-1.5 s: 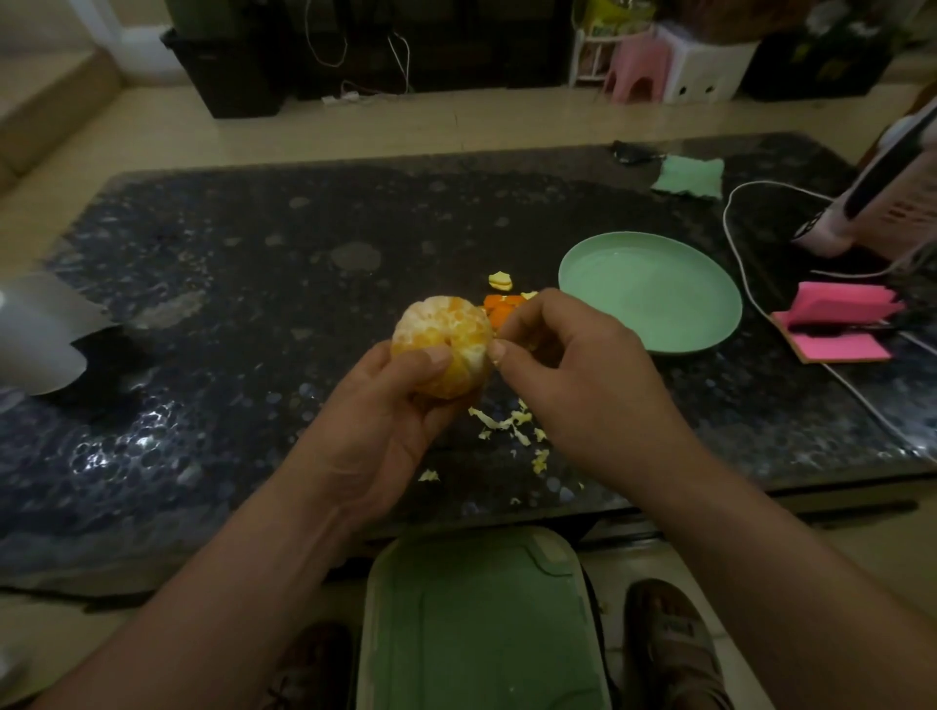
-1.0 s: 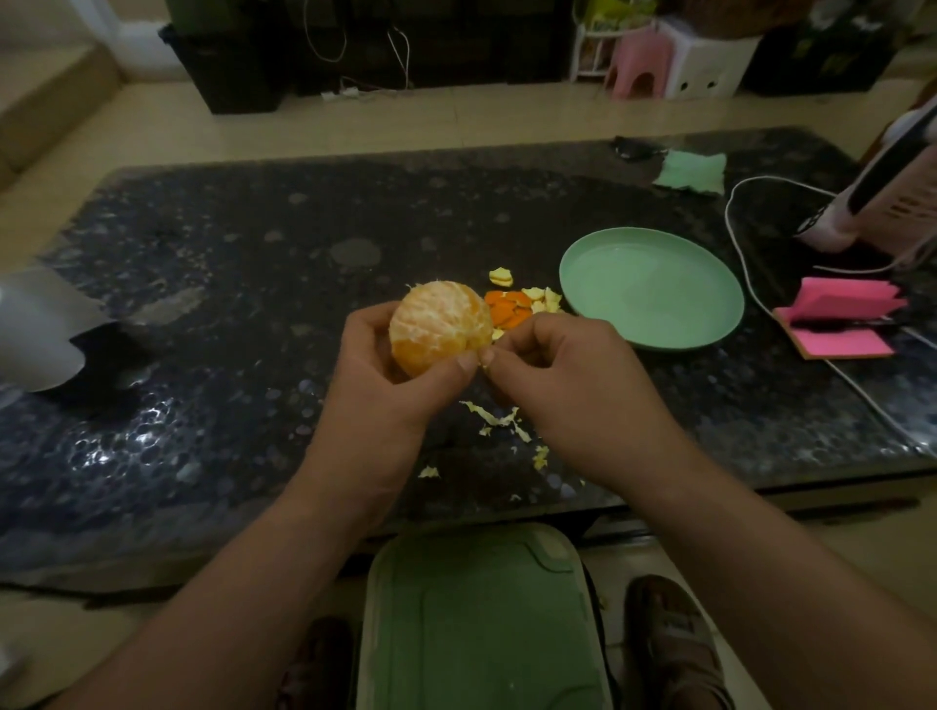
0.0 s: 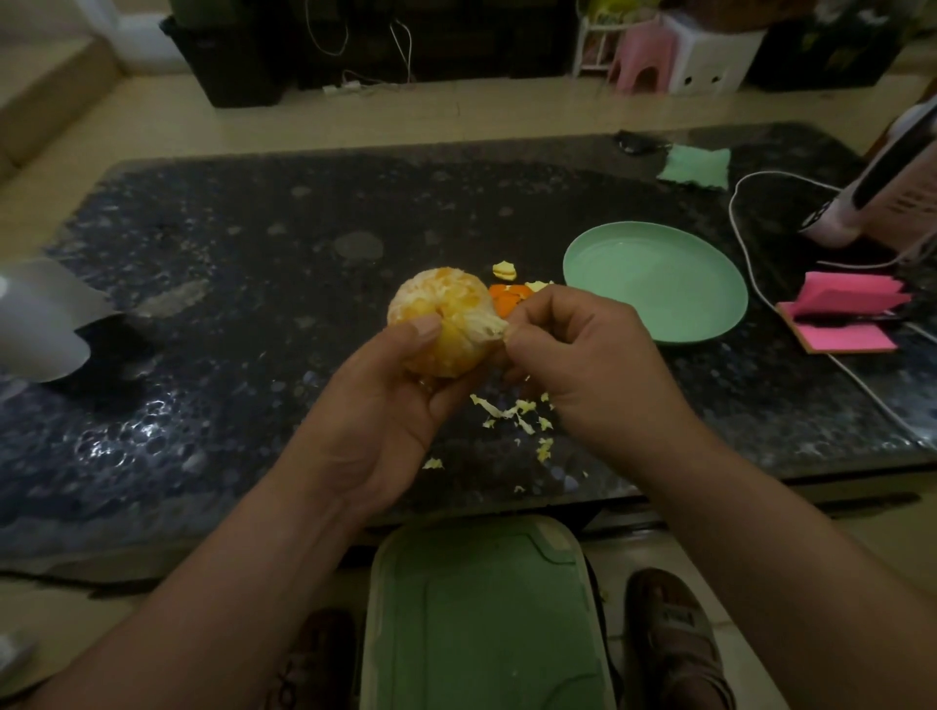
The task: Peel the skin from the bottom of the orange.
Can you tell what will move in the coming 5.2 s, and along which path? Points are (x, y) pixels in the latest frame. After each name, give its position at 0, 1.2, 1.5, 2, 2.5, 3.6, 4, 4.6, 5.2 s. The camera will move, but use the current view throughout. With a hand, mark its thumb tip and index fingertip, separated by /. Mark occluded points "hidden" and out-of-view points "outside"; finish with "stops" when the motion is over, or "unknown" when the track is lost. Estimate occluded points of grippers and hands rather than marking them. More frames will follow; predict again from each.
peeled orange: (441, 321) (407, 311) (416, 314) (432, 320) (441, 322) (442, 316) (444, 321) (441, 320) (432, 316)
left hand: (433, 326)/(459, 309) (376, 300)/(426, 309) (390, 303)/(431, 307) (405, 307)/(450, 310) (432, 317)/(457, 306) (440, 325)/(436, 305) (449, 338)/(436, 313) (449, 334)/(431, 310) (421, 315)/(436, 303)
right hand: (513, 335)/(511, 349) (545, 353)/(536, 361) (535, 352)/(537, 351) (534, 316)/(531, 328) (490, 330)/(499, 335) (498, 322)/(504, 350) (495, 339)/(501, 358) (498, 339)/(495, 355) (520, 324)/(519, 352)

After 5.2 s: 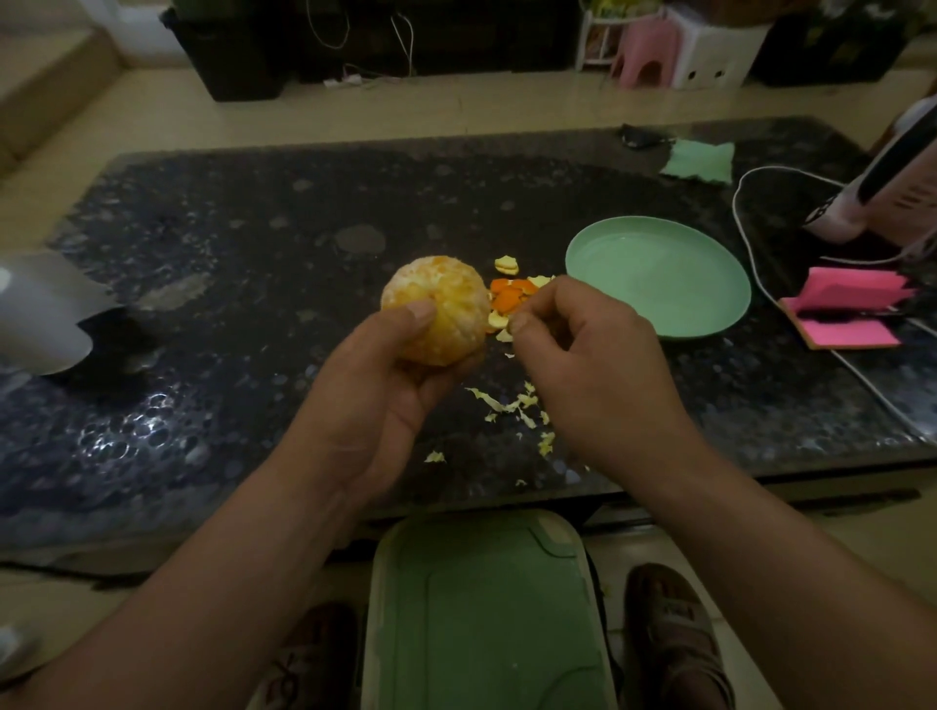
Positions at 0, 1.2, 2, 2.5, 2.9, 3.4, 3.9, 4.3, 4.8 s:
peeled orange: (435, 309) (449, 323) (446, 328) (454, 329) (447, 325) (448, 323) (441, 319) stops
left hand: (424, 307)/(439, 296) (431, 312)/(461, 304) (425, 326)/(460, 316) (429, 323)/(466, 316) (432, 319)/(457, 307) (422, 313)/(468, 304) (413, 305)/(468, 304) (400, 299)/(466, 303) (405, 307)/(467, 304)
right hand: (523, 317)/(522, 345) (494, 318)/(509, 332) (505, 326)/(508, 340) (520, 325)/(525, 343) (534, 303)/(517, 333) (518, 313)/(527, 344) (528, 313)/(538, 342) (532, 304)/(530, 326) (506, 328)/(510, 343)

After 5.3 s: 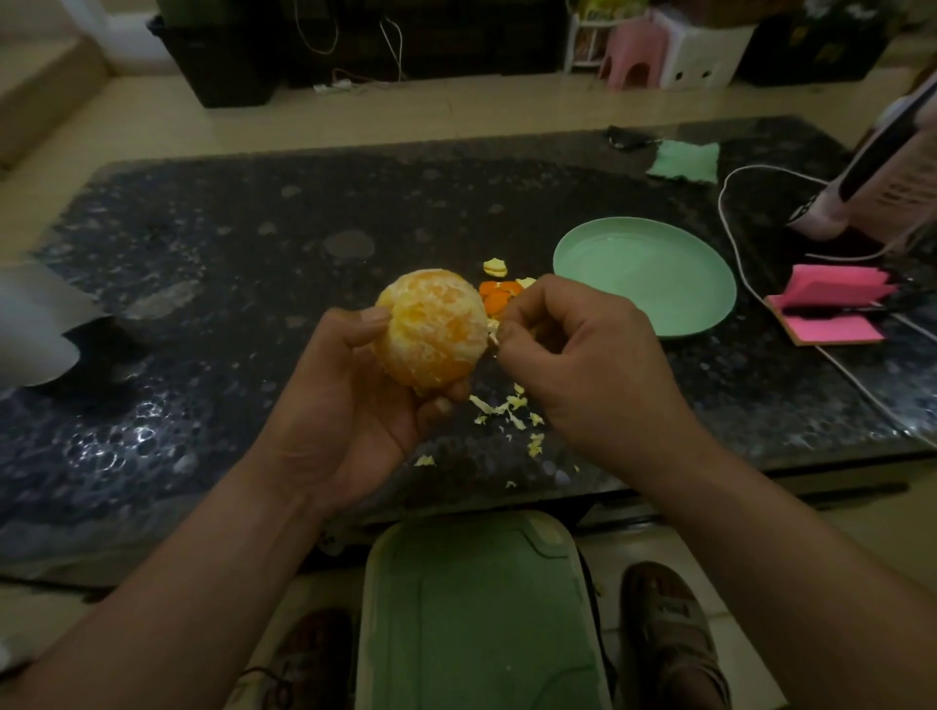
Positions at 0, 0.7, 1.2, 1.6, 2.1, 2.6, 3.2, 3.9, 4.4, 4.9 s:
peeled orange: (430, 328) (413, 316) (422, 323) (432, 331) (438, 323) (433, 329) (433, 325) (436, 334) (442, 339) (424, 327)
left hand: (397, 318)/(457, 312) (375, 301)/(443, 304) (391, 307)/(444, 304) (421, 314)/(443, 303) (413, 310)/(452, 300) (414, 316)/(448, 306) (401, 306)/(468, 310) (414, 319)/(447, 313) (416, 323)/(456, 320) (392, 308)/(453, 308)
right hand: (504, 335)/(513, 352) (516, 356)/(557, 396) (513, 324)/(523, 343) (491, 333)/(497, 334) (514, 332)/(509, 335) (498, 326)/(499, 342) (519, 317)/(501, 319) (499, 342)/(501, 345) (511, 341)/(519, 352) (487, 347)/(488, 333)

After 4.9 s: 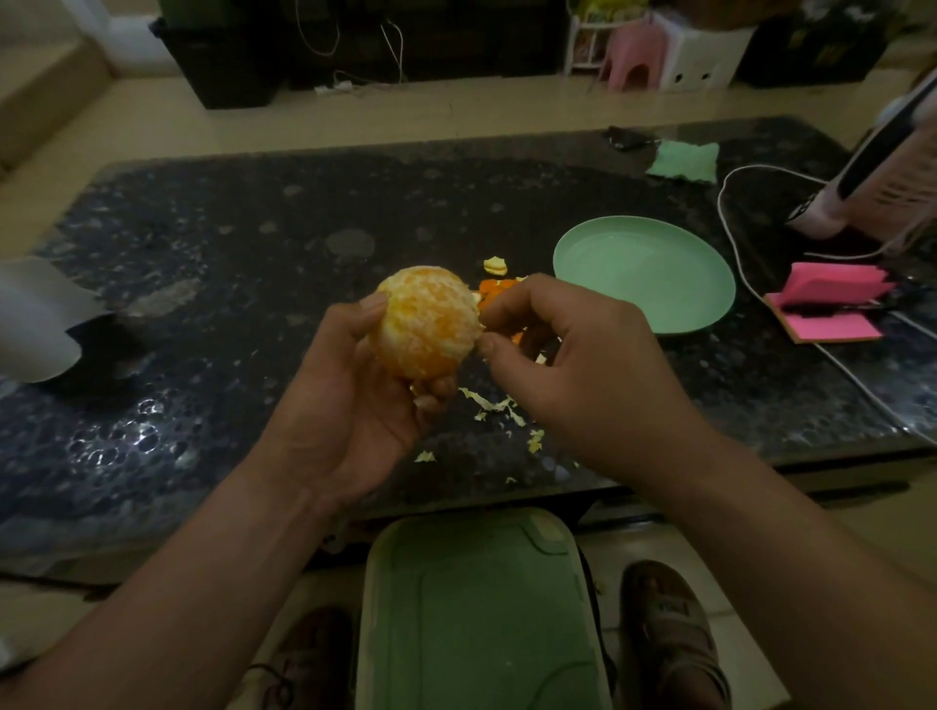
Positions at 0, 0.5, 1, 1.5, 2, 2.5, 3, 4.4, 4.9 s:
peeled orange: (425, 322) (428, 334) (438, 341) (411, 322) (420, 317) (440, 317) (428, 315) (443, 320) (431, 307)
left hand: (393, 302)/(453, 304) (404, 313)/(449, 310) (421, 319)/(464, 324) (384, 305)/(457, 322) (400, 302)/(447, 320) (416, 305)/(450, 308) (407, 302)/(448, 313) (426, 307)/(457, 306) (400, 293)/(459, 310)
right hand: (487, 341)/(488, 328) (489, 358)/(492, 351) (500, 347)/(512, 358) (525, 320)/(511, 324) (496, 331)/(494, 334) (494, 334)/(496, 355) (486, 330)/(490, 340) (494, 334)/(504, 341) (504, 327)/(512, 336)

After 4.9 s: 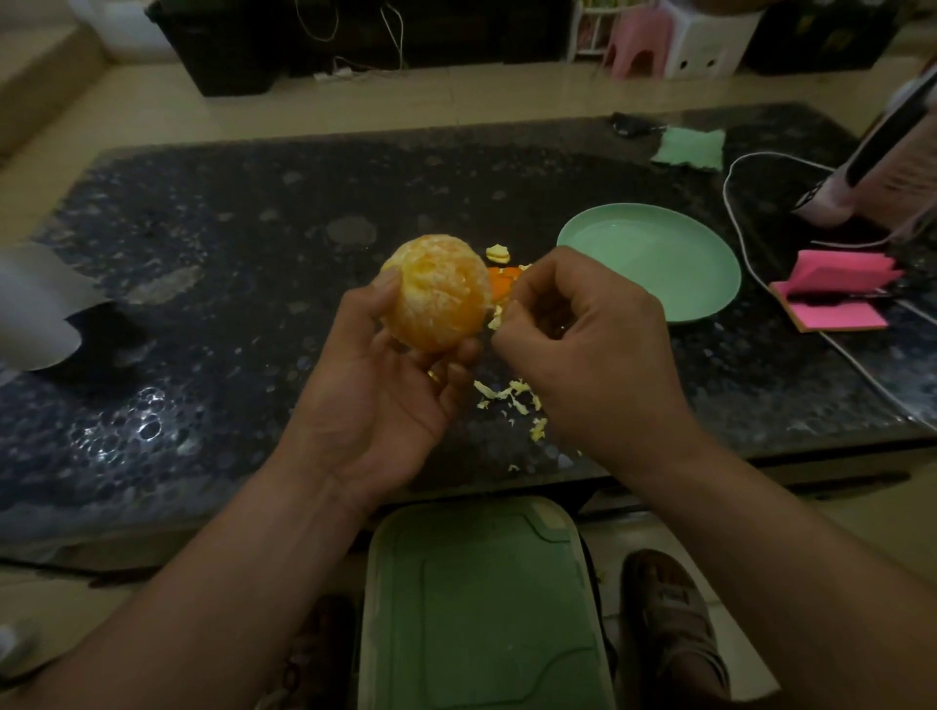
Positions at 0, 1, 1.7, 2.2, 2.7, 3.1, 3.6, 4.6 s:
peeled orange: (435, 293) (442, 293) (428, 291) (391, 288) (424, 291) (435, 296) (440, 298) (433, 302)
left hand: (404, 277)/(462, 296) (417, 282)/(462, 288) (387, 276)/(467, 297) (356, 276)/(426, 290) (390, 271)/(451, 286) (398, 272)/(452, 283) (408, 279)/(453, 279) (396, 282)/(469, 299)
right hand: (509, 313)/(517, 321) (502, 317)/(508, 331) (516, 300)/(509, 309) (512, 362)/(526, 363) (486, 312)/(495, 312) (493, 311)/(493, 313) (499, 317)/(497, 326) (490, 318)/(488, 333)

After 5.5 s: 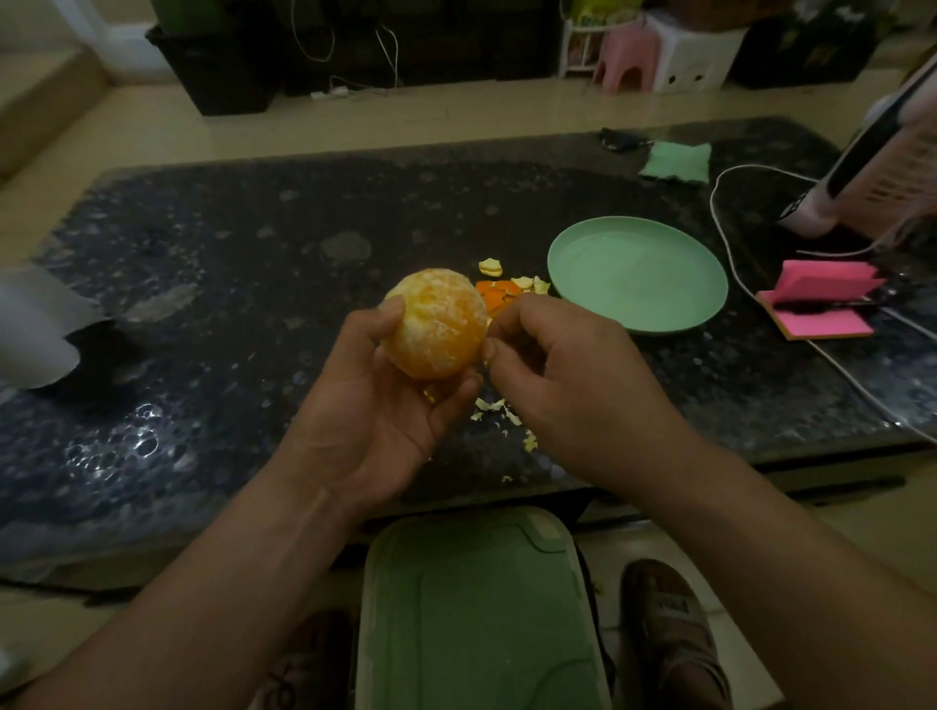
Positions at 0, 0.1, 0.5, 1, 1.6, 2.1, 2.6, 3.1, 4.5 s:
peeled orange: (433, 324) (436, 331) (438, 334) (433, 332) (433, 337) (443, 338) (444, 337) (435, 332) (409, 312)
left hand: (405, 300)/(457, 304) (413, 307)/(462, 311) (411, 306)/(470, 319) (406, 304)/(466, 320) (402, 307)/(475, 328) (416, 313)/(468, 321) (405, 314)/(479, 325) (397, 315)/(486, 333) (371, 293)/(448, 304)
right hand: (489, 345)/(495, 356) (486, 354)/(502, 367) (492, 362)/(512, 374) (487, 351)/(499, 367) (498, 348)/(501, 375) (494, 353)/(508, 374) (496, 355)/(508, 375) (499, 351)/(505, 375) (518, 331)/(523, 358)

